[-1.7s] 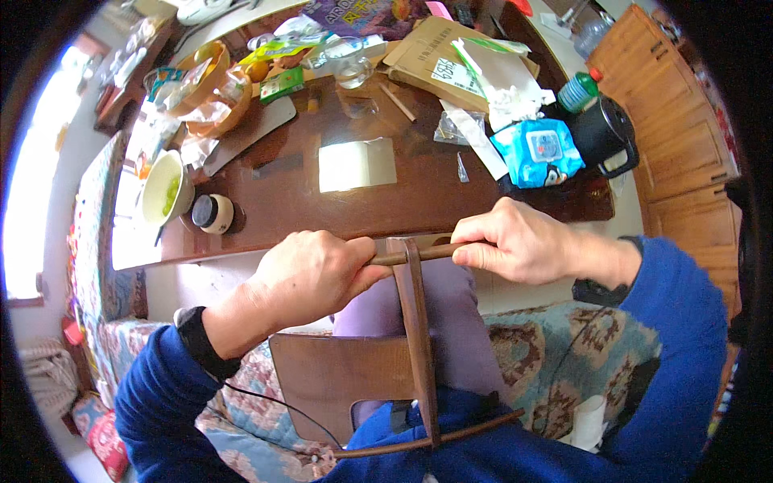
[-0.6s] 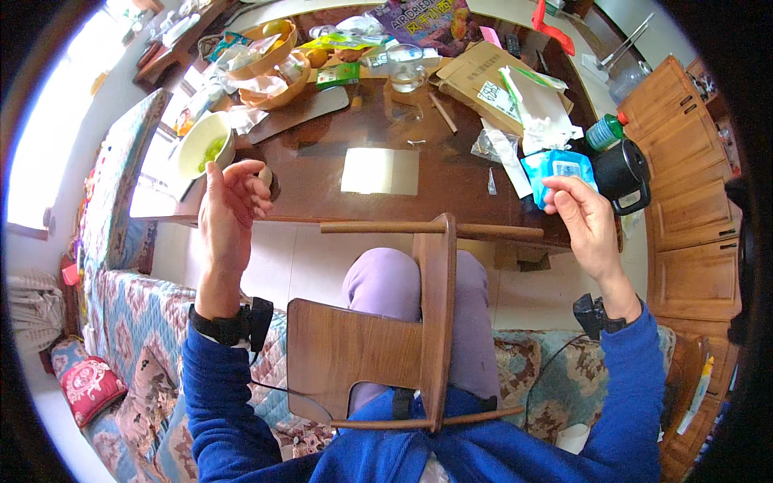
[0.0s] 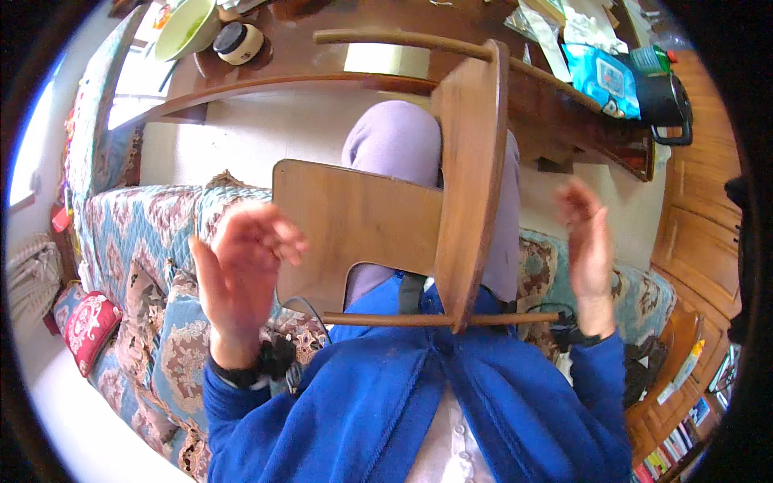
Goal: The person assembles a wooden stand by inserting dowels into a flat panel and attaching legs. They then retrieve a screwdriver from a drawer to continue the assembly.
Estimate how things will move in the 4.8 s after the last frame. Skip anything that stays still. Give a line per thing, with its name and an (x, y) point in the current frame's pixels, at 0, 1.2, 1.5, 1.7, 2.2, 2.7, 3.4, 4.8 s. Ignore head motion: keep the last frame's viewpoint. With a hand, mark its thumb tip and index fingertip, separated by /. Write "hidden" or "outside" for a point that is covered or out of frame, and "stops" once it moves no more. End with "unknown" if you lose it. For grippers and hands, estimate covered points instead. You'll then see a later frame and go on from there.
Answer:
L-shaped wooden panel with attached dowels: (471, 181) (471, 181) (471, 181) (466, 180) (462, 180) (465, 185) (460, 180) (457, 171)
left hand: (179, 235)/(270, 201) (213, 180)/(272, 136) outside/(415, 3) (432, 44)/(411, 86) (436, 83)/(394, 84) (442, 84)/(405, 68) (453, 85)/(411, 108) (439, 65)/(388, 93)
right hand: (604, 206)/(574, 179) (617, 220)/(621, 170) (538, 98)/(550, 46) (519, 83)/(501, 50) (504, 97)/(522, 92) (509, 90)/(511, 125) (526, 97)/(544, 88) (513, 89)/(523, 62)

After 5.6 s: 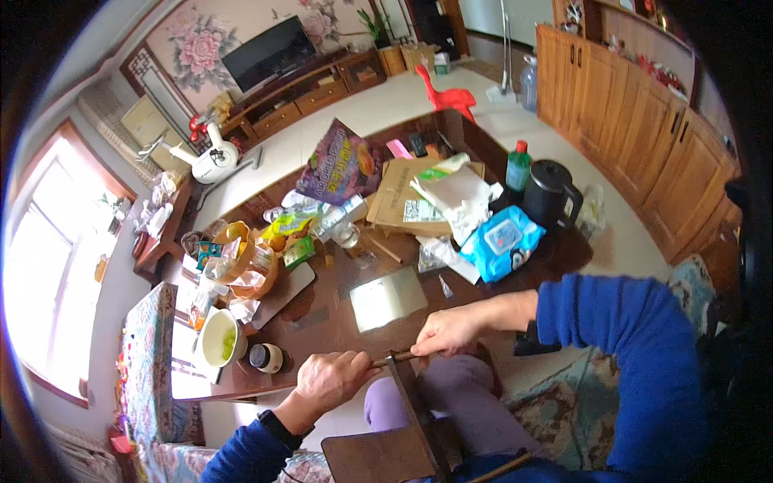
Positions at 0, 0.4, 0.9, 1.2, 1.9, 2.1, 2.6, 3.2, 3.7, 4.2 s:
L-shaped wooden panel with attached dowels: (417, 408) (422, 411) (428, 411) (427, 419) (424, 423) (427, 421) (423, 425) stops
left hand: (379, 369)/(359, 366) (372, 351)/(391, 380) (393, 370)/(387, 387) (392, 376)/(377, 372) (378, 368)/(375, 384) (379, 369)/(388, 397) (386, 391)/(365, 390) (380, 371)/(381, 386) (381, 386)/(377, 414) (389, 388)/(368, 386)
right hand: (411, 356)/(429, 365) (424, 333)/(404, 327) (417, 348)/(435, 331) (431, 352)/(455, 350) (438, 341)/(424, 330) (438, 347)/(421, 335) (427, 370)/(450, 365) (441, 348)/(420, 338) (421, 369)/(432, 354) (419, 367)/(448, 361)

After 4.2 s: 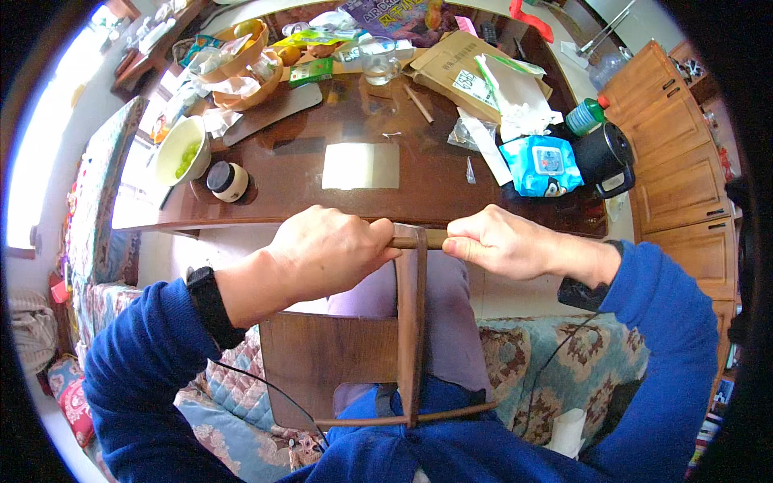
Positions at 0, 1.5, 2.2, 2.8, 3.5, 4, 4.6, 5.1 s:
L-shaped wooden panel with attached dowels: (411, 320) (411, 320) (415, 309) (511, 247) (506, 195) (482, 222) (463, 247) (430, 273)
plain L-shaped wooden panel: (320, 356) (320, 356) (328, 358) (273, 372) (277, 377) (272, 388) stops
left hand: (386, 258)/(360, 247) (395, 249)/(372, 234) (287, 304)/(289, 297) (214, 349)/(224, 354) (246, 381)/(233, 373) (329, 344)/(331, 323) (391, 334)/(396, 324) (411, 314)/(411, 310)
right hand: (441, 247)/(468, 254) (438, 246)/(457, 248) (418, 302)/(422, 264) (557, 276)/(540, 252) (535, 276)/(530, 231) (480, 305)/(487, 284) (463, 322)/(467, 311) (439, 346)/(444, 325)

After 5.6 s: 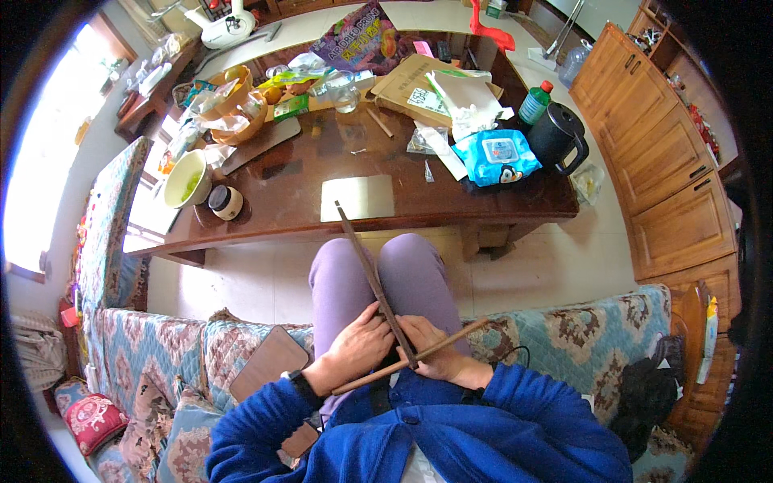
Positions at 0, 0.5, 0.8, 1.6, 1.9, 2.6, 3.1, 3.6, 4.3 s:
L-shaped wooden panel with attached dowels: (380, 293) (374, 298) (374, 298) (374, 298) (374, 298) (361, 291) (367, 275) (397, 273) (396, 275)
single wooden dowel: (379, 123) (379, 123) (379, 123) (379, 123) (379, 123) (386, 125) (378, 215) (427, 196) (430, 204)
white paper strip: (442, 150) (442, 150) (442, 150) (397, 157) (414, 168) stops
clear plastic hardware bag: (423, 141) (423, 141) (423, 141) (397, 173) stops
left hand: (384, 346)/(389, 332) (324, 302)/(329, 286) (341, 264)/(342, 256) (347, 257)/(345, 256) (348, 257)/(347, 256) (340, 243)/(340, 241) (355, 225)/(361, 215) (386, 213)/(389, 203) (379, 206)/(386, 201)
right hand: (401, 353)/(399, 315) (441, 348)/(435, 316) (485, 205)/(488, 192) (415, 177)/(409, 155) (432, 143)/(432, 140) (382, 128)/(386, 124) (398, 213)/(393, 215) (399, 227)/(404, 218) (399, 226)/(402, 212)

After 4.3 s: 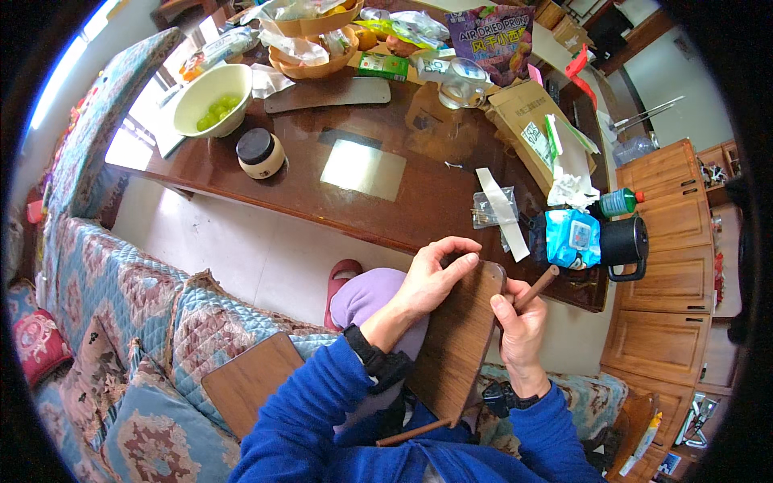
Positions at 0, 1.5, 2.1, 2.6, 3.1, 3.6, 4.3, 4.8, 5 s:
L-shaped wooden panel with attached dowels: (459, 338) (450, 344) (438, 343) (432, 315) (475, 339) (467, 340) (480, 328) (465, 337) (464, 336)
single wooden dowel: (534, 291) outside (590, 470) (499, 419) (446, 436) (496, 398) (535, 367) (522, 363) (520, 362)
left hand: (475, 259)/(477, 251) (460, 251)/(469, 245) (447, 240)/(456, 237) (438, 228)/(447, 228) (518, 247)/(501, 245) (511, 235)/(502, 197) (400, 350)/(402, 324) (399, 366)/(396, 345) (399, 363)/(398, 348)
right hand: (493, 299)/(495, 277) outside outside (482, 433)/(473, 427) (442, 430)/(450, 399) (497, 387)/(501, 388) (524, 357)/(524, 359) (511, 356)/(510, 359) (511, 355)/(512, 352)

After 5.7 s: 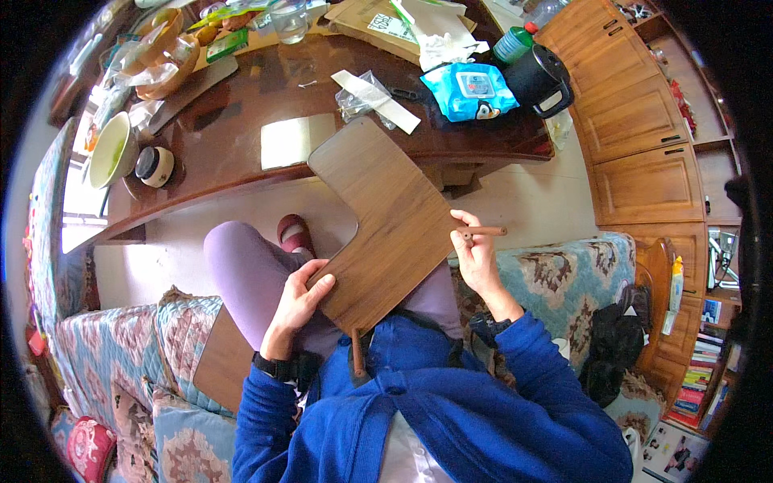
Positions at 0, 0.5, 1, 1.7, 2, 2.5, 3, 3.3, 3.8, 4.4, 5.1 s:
L-shaped wooden panel with attached dowels: (393, 229) (392, 229) (392, 225) (393, 215) (393, 211) (389, 212) (386, 214) (390, 212) (390, 210) (392, 210) (472, 231)
single wooden dowel: (469, 238) (465, 241) (502, 137) (391, 59) (405, 53) (429, 42) (466, 44) (471, 39) (473, 46) (463, 49) (548, 203)
green and white tissue pack: (437, 27) (437, 27) (437, 27) (442, 17) (451, 19) (431, 15) stops
left hand: (334, 277)/(334, 266) (333, 278)/(333, 268) (334, 269)/(330, 275) (333, 270)/(329, 271) (338, 272)/(331, 270) (329, 268)/(327, 269) (326, 264)/(324, 267) (326, 261)/(326, 265) (329, 261)/(327, 261) (327, 259)/(331, 260) (395, 232)/(417, 229)
right hand: (452, 234)/(454, 213) (453, 238)/(452, 225) (489, 132)/(483, 127) (410, 43)/(409, 33) (427, 43)/(424, 38) (431, 52)/(434, 49) (457, 57)/(466, 63) (456, 49)/(467, 56) (459, 50)/(472, 58) (455, 64)/(462, 69) (529, 210)/(511, 199)

